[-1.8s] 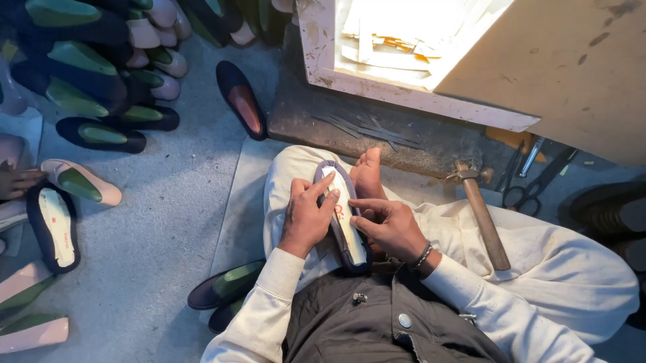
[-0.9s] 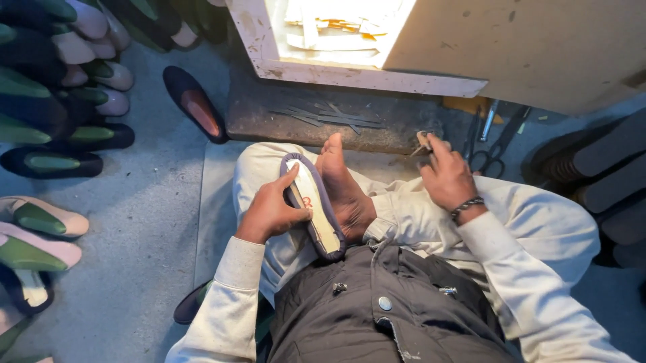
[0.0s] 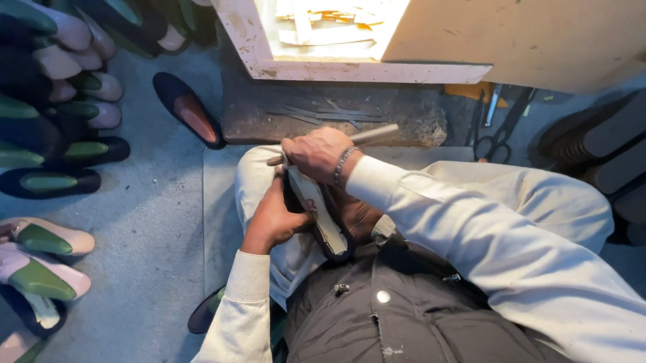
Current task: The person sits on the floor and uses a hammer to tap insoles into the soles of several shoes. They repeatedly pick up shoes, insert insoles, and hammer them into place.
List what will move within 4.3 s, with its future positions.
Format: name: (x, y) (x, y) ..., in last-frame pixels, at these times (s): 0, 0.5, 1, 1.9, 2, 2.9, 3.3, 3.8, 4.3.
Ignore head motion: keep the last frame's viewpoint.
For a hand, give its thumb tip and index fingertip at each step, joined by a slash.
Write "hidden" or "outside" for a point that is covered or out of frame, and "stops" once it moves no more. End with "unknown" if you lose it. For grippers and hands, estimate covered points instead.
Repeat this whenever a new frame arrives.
wooden-handled hammer: (331, 144) (365, 200) (364, 181) (343, 227) (357, 215) (369, 256) (365, 219) (450, 179) (450, 179)
navy shoe with white insert: (319, 210) (313, 198) (315, 198) (305, 208) (310, 209) (300, 211) (304, 217) (330, 219) (352, 215)
left hand: (323, 213)/(284, 170) (317, 191)/(275, 169) (306, 184)/(285, 171) (308, 193)/(288, 181) (309, 192)/(292, 181) (300, 195)/(279, 186) (298, 202)/(282, 191) (323, 202)/(314, 173) (347, 258)/(348, 205)
right hand: (297, 160)/(298, 154) (344, 217)/(347, 193) (331, 194)/(336, 182) (337, 249)/(332, 223) (344, 226)/(345, 210) (337, 266)/(333, 245) (356, 224)/(363, 212) (366, 188)/(362, 164) (367, 169)/(365, 148)

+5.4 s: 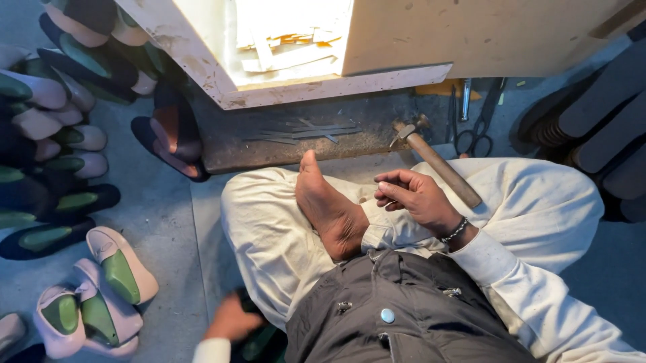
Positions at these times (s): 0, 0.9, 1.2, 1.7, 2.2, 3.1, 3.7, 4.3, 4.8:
navy shoe with tan underside: (249, 315) (346, 218) (320, 224) (306, 226) (310, 235) (307, 233) (305, 228) (345, 234) (345, 234)
thin grey metal strip: hidden hidden hidden hidden (359, 126) (311, 231) (309, 228) (341, 235) (341, 235)
left hand: (266, 319)/(253, 294) (319, 274)/(323, 263) (342, 233)/(293, 212) (340, 231)/(272, 214) (325, 226)/(275, 214) (335, 261)/(280, 223) (331, 257)/(279, 222) (325, 91)/(307, 66) (303, 60)/(296, 57)
right hand: (381, 186)/(375, 182) (347, 194)/(306, 204) (346, 199)/(330, 196) (356, 125)/(361, 127) (388, 114)/(378, 110) (291, 194)/(285, 194) (287, 196)/(285, 193) (372, 209)/(372, 207) (377, 210)/(380, 207)

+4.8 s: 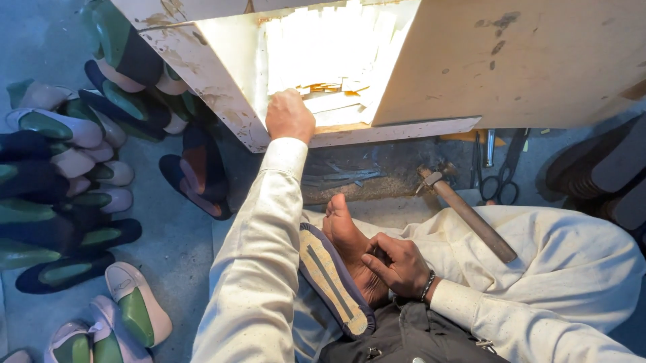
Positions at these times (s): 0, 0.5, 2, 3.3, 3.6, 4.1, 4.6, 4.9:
wooden-handled hammer: (465, 211) (465, 211) (465, 211) (465, 211) (440, 200) (377, 291) (325, 205) (368, 273)
navy shoe with tan underside: (334, 280) (334, 280) (325, 280) (318, 281) (317, 279) (313, 276) (319, 281) (319, 275)
white insole strip with red print: hidden hidden (327, 278) (319, 280) (319, 278) (315, 271) (321, 280) (323, 271)
left hand: (300, 109)/(294, 106) (333, 110)/(334, 105) (302, 251)/(299, 234) (317, 293)/(294, 235) (319, 291)/(296, 234) (316, 291)/(294, 231) (320, 294)/(279, 239) (320, 266)/(275, 238)
right hand: (364, 257)/(369, 253) (366, 254)/(370, 254) (328, 268)/(320, 254) (366, 221)/(368, 210) (424, 199)/(422, 166) (349, 313)/(327, 294) (294, 230)/(293, 219) (349, 292)/(347, 266)

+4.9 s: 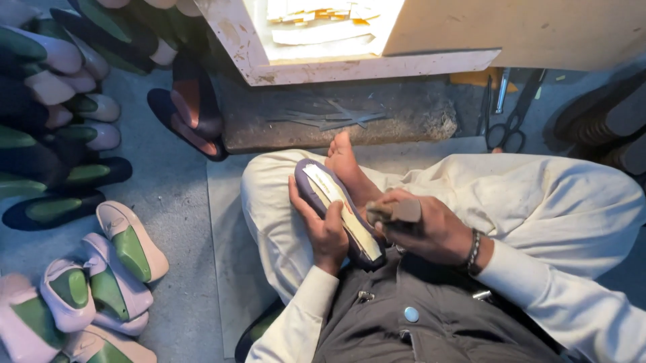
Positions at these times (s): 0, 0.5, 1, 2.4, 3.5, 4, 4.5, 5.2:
wooden-handled hammer: (394, 212) (373, 190) (314, 145) (470, 138) (471, 157) stops
navy shoe with tan underside: (339, 214) (334, 209) (332, 213) (330, 212) (160, 155) stops
navy shoe with pale printed underside: (257, 335) (257, 335) (257, 335) (257, 335) (242, 332) (201, 328) (322, 254) (323, 243)
left hand: (341, 205)/(292, 176) (302, 197)/(296, 175) (309, 185)/(300, 173) (345, 212)/(303, 184) (279, 329)/(251, 295) (225, 318)/(188, 305) (356, 250)/(296, 225) (361, 251)/(294, 233)
right hand: (373, 230)/(371, 204) (334, 215)/(337, 185) (308, 166)/(314, 155) (471, 148)/(460, 112) unknown

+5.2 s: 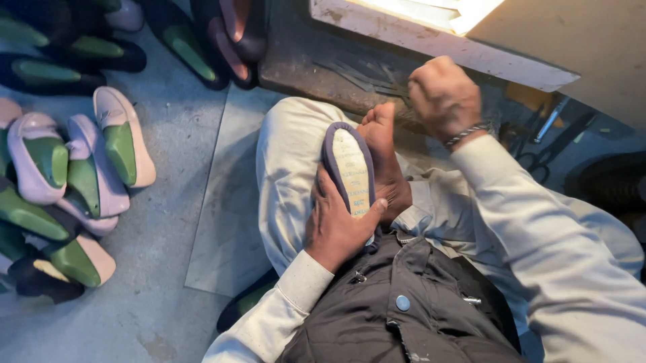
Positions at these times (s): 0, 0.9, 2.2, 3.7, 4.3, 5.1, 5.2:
wooden-handled hammer: (501, 163) (501, 163) (521, 176) (532, 190) stops
navy shoe with pale printed underside: (350, 182) (356, 184) (365, 197) (365, 197) (378, 199) stops
thin grey metal strip: (394, 95) (363, 182) (453, 196) (453, 196) hidden hidden hidden
white insole strip with red print: hidden hidden hidden (477, 94) (391, 197) (386, 199) (385, 197)
left hand: (382, 203)/(319, 165) (369, 225)/(331, 175) (439, 15)/(436, 1) (464, 143)/(466, 146) (359, 172)/(354, 151) (379, 171)/(374, 148) (380, 170)/(374, 147)
right hand: (415, 83)/(418, 85) (365, 169)/(365, 140) (516, 194)/(531, 160) (501, 164)/(502, 144) (400, 202)/(398, 172) (402, 200)/(393, 180) (404, 207)/(397, 182)

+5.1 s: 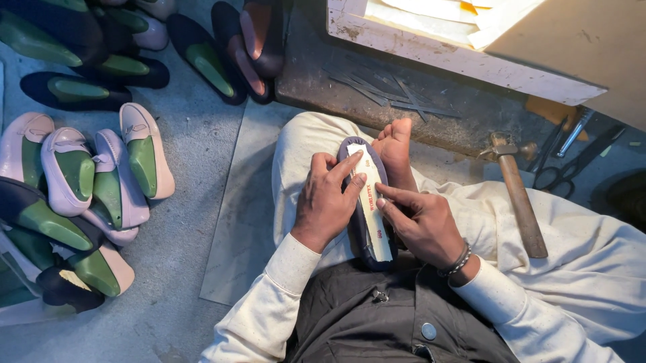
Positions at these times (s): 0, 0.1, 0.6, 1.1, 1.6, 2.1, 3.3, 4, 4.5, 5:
wooden-handled hammer: (518, 194) (518, 194) (518, 194) (507, 177) (415, 242) (393, 152) (389, 143) (415, 244) (389, 244) (383, 268)
navy shoe with pale printed underside: (367, 204) (367, 202) (364, 200) (358, 197) (352, 195) (354, 203) (357, 204) (351, 202) (344, 197) (342, 194)
white insole strip with red print: (370, 202) (369, 200) (368, 198) (366, 197) (358, 190) (356, 200) (364, 206) (359, 205) (353, 201) (349, 198)
left hand: (362, 175)/(358, 153) (363, 174)/(358, 153) (364, 191)/(359, 151) (363, 206)/(353, 143) (356, 207)/(347, 147) (352, 209)/(338, 160) (333, 178)/(325, 157) (362, 181)/(331, 160) (357, 179)/(331, 154) (349, 177)/(326, 154)
right hand: (386, 203)/(377, 183) (387, 209)/(380, 186) (378, 212)/(381, 188) (492, 178)/(515, 137) (382, 251)/(369, 227) (352, 151)/(358, 139) (338, 159)/(351, 142) (397, 246)/(394, 223) (377, 254)/(376, 230) (368, 271)/(367, 244)

